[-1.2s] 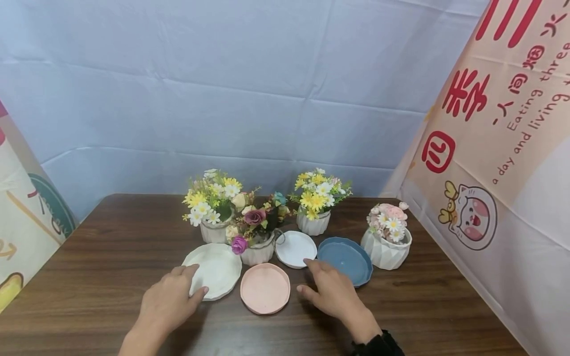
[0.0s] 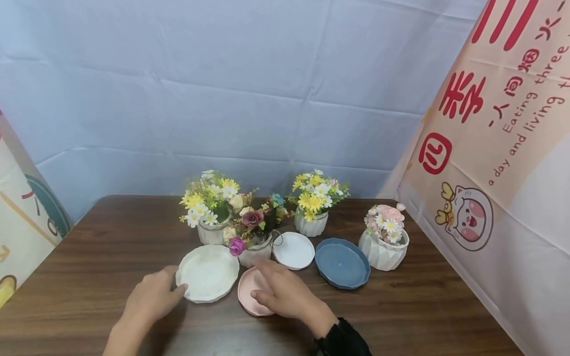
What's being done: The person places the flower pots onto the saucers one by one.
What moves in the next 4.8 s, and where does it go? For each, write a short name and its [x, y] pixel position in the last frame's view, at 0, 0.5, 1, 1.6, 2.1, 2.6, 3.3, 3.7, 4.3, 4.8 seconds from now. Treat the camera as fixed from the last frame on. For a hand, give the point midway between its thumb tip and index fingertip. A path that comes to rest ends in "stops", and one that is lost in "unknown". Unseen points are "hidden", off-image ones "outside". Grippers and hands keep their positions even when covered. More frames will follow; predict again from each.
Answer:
left hand: [188, 277] [183, 275] [183, 281] [183, 283] [180, 285] stops
right hand: [259, 275] [242, 273] [229, 262] [227, 252] [228, 242] [226, 239] [220, 235] [219, 224] stops

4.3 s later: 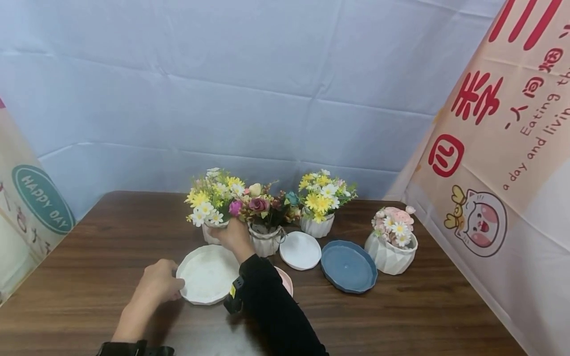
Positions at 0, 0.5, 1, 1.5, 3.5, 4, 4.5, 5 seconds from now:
large cream saucer: [208, 274] [206, 275] [202, 274] [197, 275] [147, 274] stops
left hand: [184, 284] [183, 281] [177, 275] [170, 276] [120, 285] stops

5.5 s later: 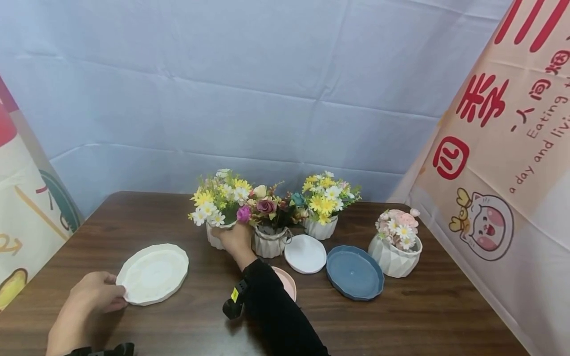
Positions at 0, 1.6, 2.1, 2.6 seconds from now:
large cream saucer: [152, 274] [151, 275] [149, 282] [148, 285]
wide pot of yellow and white daisies: [220, 213] [171, 223] [144, 240] [134, 251]
right hand: [232, 218] [185, 232] [160, 248] [156, 255]

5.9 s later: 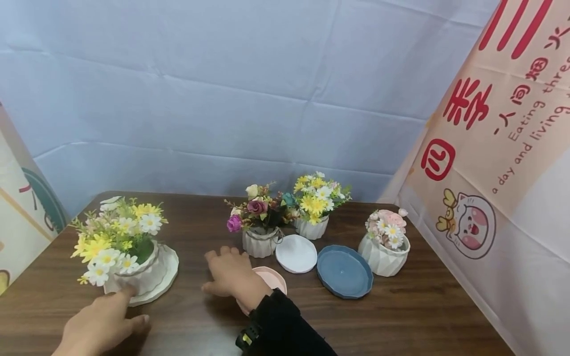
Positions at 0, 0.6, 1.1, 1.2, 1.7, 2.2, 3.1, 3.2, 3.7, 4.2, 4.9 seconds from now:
pink saucer: [267, 286] [267, 286] [267, 286] [267, 286] [267, 286] [267, 286] [263, 294] [262, 294] [261, 294] [254, 288] [218, 261]
left hand: [155, 305] [187, 310] [206, 300] [209, 296] [221, 288] [239, 283] [245, 291] [245, 291] [245, 292] [236, 286] [201, 266]
right hand: [212, 271] [233, 276] [250, 272] [253, 272] [272, 266] [284, 246] [271, 241] stops

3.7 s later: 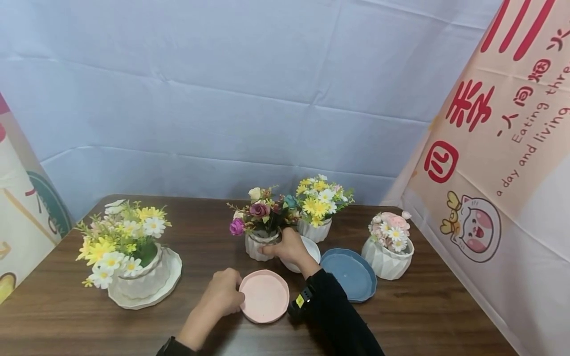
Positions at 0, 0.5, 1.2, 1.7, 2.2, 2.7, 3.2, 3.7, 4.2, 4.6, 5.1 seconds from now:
pink saucer: [265, 297] [257, 291] [221, 264] [211, 259] [211, 263] stops
pot of multicolored roses: [262, 227] [262, 227] [261, 227] [262, 227] [261, 227] [262, 227] [262, 228] [262, 228] [260, 222] [255, 224] [239, 229]
left hand: [248, 295] [239, 289] [204, 269] [194, 267] [197, 274] stops
right hand: [274, 244] [274, 240] [273, 243] [273, 241] [273, 239] [273, 238] [273, 241] [272, 241] [272, 242] [266, 244] [251, 248]

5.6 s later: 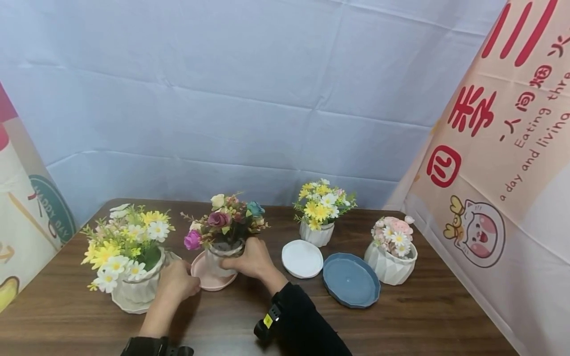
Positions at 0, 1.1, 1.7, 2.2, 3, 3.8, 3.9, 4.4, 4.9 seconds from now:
pot of multicolored roses: [223, 238] [210, 246] stops
left hand: [202, 281] [199, 269] [198, 268] [203, 276] [210, 284] [229, 290] [232, 290] [249, 287] [261, 281]
right hand: [237, 255] [224, 262] [223, 262] [224, 260] [249, 266] [260, 275] [263, 275] [282, 267] [301, 257]

